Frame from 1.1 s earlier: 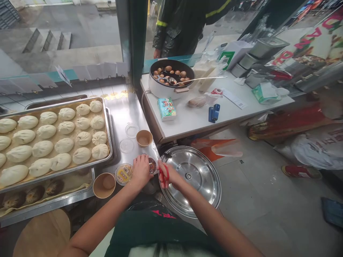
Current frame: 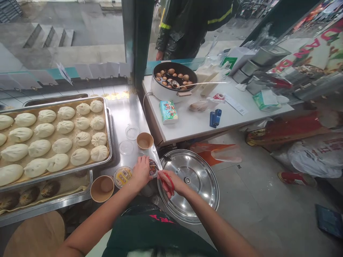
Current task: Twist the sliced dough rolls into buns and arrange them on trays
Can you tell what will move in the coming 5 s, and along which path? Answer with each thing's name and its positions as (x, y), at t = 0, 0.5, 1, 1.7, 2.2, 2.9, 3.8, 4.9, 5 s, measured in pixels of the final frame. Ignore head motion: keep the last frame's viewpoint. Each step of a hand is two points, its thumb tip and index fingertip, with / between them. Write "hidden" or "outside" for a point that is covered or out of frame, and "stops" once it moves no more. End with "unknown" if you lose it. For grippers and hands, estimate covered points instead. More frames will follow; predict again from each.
red-handled scissors: (166, 181) (166, 176) (165, 176) (165, 173) (167, 173) (167, 172) (166, 171) (139, 191) (139, 193)
plastic cup of dark red porridge: (152, 168) (148, 165) (149, 166) (151, 167) (152, 166) (151, 166) (150, 166) (148, 163) (148, 163)
left hand: (152, 176)/(150, 158) (147, 175)/(151, 156) (145, 176)/(155, 154) (146, 174)/(152, 154) (149, 174)/(154, 153) (148, 177)/(158, 155) (145, 174)/(159, 155) (132, 179)/(119, 170) (131, 180)/(118, 165)
right hand: (158, 170)/(158, 179) (158, 172)/(160, 178) (157, 169)/(158, 177) (159, 169)/(159, 176) (160, 170)/(161, 175) (160, 169)/(161, 174) (158, 167)/(159, 173) (134, 175)/(131, 194) (134, 176)/(131, 194)

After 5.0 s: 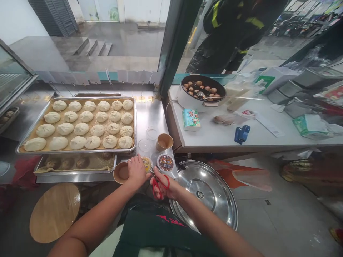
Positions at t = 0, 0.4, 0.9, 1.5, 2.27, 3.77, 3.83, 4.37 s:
red-handled scissors: (159, 182) (158, 179) (158, 177) (159, 176) (159, 174) (159, 175) stops
left hand: (150, 172)/(141, 156) (150, 172)/(145, 156) (150, 172)/(146, 156) (149, 172)/(147, 155) (145, 174)/(155, 152) (149, 173)/(150, 154) (147, 173)/(149, 154) (142, 174)/(157, 157)
right hand: (155, 167)/(151, 182) (155, 163)/(151, 178) (150, 165)/(152, 177) (151, 166)/(153, 175) (150, 165)/(153, 174) (149, 170)/(151, 178) (149, 170)/(150, 178) (149, 165)/(152, 175)

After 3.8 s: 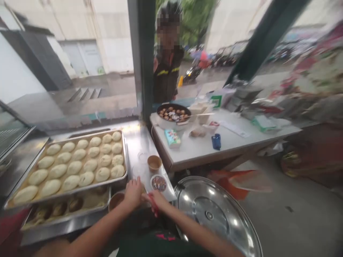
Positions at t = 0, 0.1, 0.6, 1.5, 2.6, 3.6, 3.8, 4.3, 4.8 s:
red-handled scissors: (152, 202) (150, 205) (151, 204) (153, 201) (183, 152) stops
plastic cup of dark red porridge: (159, 183) (159, 183) (159, 183) (159, 183) (157, 189) (159, 188) (162, 185) (162, 168) (164, 168)
left hand: (142, 201)/(140, 180) (140, 202)/(139, 180) (135, 205)/(146, 181) (135, 200)/(145, 178) (165, 196)/(151, 186) (164, 191)/(156, 181) (166, 188)/(157, 178) (170, 171)/(164, 167) (161, 163)/(164, 164)
right hand: (140, 197)/(143, 206) (140, 197)/(143, 206) (140, 192)/(144, 203) (141, 193)/(147, 203) (164, 198)/(158, 182) (163, 179)/(164, 181) (165, 176)/(166, 178) (162, 159)/(164, 160) (156, 156)/(157, 158)

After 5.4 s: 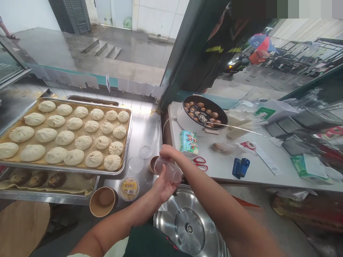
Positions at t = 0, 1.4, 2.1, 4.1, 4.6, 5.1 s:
plastic cup of dark red porridge: (168, 170) (171, 178) (171, 180) hidden hidden hidden
plastic cup of yellow porridge: (129, 188) (129, 188) (129, 188) hidden hidden (146, 221)
left hand: (164, 165)/(173, 167) (179, 184)/(171, 168) (175, 176)/(173, 169) unknown
right hand: (163, 158)/(163, 159) (175, 166)/(177, 170) (170, 162)/(172, 165) unknown

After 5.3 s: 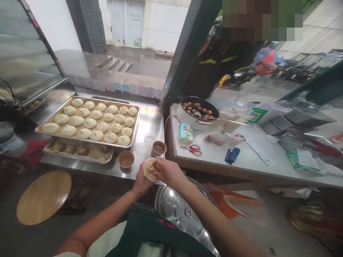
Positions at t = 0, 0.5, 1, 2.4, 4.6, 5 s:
plastic cup of yellow porridge: (151, 171) (148, 169) (147, 169) (135, 162) (129, 160) (130, 161)
left hand: (158, 178)/(149, 161) (155, 177)/(147, 161) (154, 175)/(147, 160) (142, 165)/(135, 157) (125, 160)/(133, 160) (127, 161)/(133, 158)
right hand: (155, 172)/(155, 166) (152, 167)/(153, 164) (150, 166)/(152, 162) (141, 165)/(135, 156) (125, 146)/(120, 142) (129, 161)/(136, 154)

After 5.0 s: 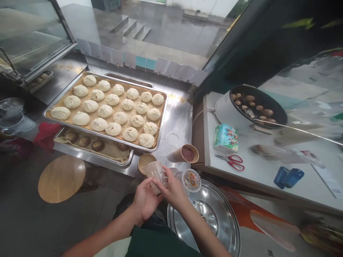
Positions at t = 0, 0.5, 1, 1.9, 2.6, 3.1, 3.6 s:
plastic cup of yellow porridge: (156, 176) (155, 178) (157, 177) (155, 178) (188, 188) (188, 198) outside
left hand: (153, 178)/(160, 174) (149, 178)/(159, 179) (151, 180)/(159, 180) (156, 186)/(156, 179) (191, 203)/(184, 176) (189, 216)/(183, 186) outside
right hand: (155, 179)/(162, 165) (155, 180)/(164, 160) (157, 182)/(166, 162) (157, 187)/(164, 166) (187, 196)/(197, 180) (183, 205)/(186, 192) outside/(9, 225)

